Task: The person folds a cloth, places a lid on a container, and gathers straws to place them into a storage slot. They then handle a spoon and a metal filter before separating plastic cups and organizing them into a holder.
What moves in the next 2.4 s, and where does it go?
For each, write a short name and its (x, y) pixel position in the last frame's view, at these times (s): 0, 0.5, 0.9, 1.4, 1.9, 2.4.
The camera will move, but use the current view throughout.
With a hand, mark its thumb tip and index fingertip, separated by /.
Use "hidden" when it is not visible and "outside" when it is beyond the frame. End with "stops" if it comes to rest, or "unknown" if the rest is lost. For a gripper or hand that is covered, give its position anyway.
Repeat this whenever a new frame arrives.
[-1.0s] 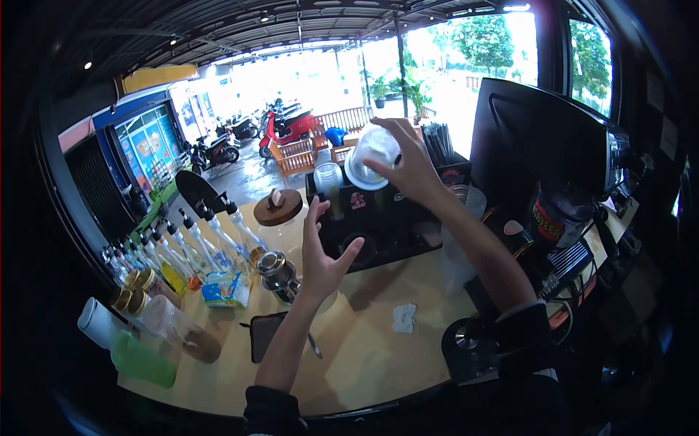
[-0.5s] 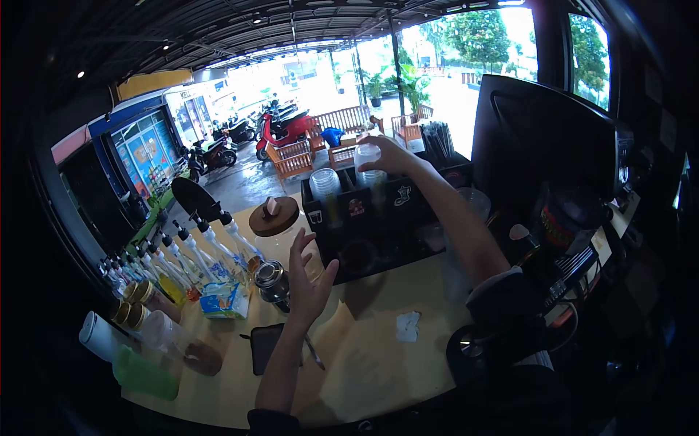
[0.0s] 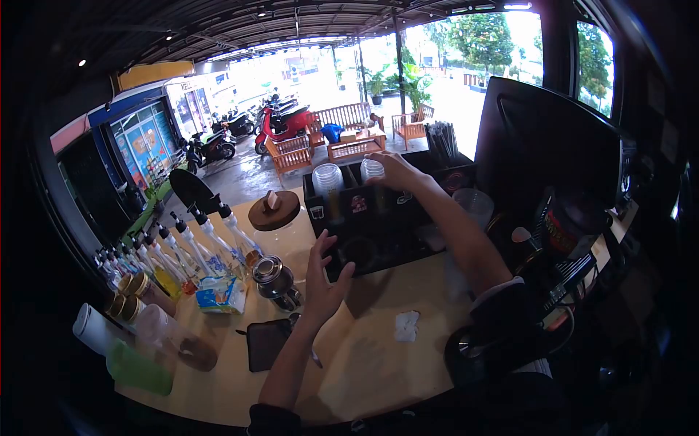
tall stack of clear plastic cups: (470, 214) (465, 244) (458, 230) (424, 243) (411, 260) (364, 285)
left hand: (352, 264)/(324, 229) (383, 273)/(355, 235) (391, 285)/(368, 248) (382, 294)/(365, 266) (432, 290)/(408, 263) (329, 278)/(296, 245)
right hand: (365, 182)/(367, 156) (450, 224)/(462, 201) (453, 237)/(454, 216) (430, 253)/(426, 234) (416, 272)/(408, 246) (386, 265)/(393, 239)

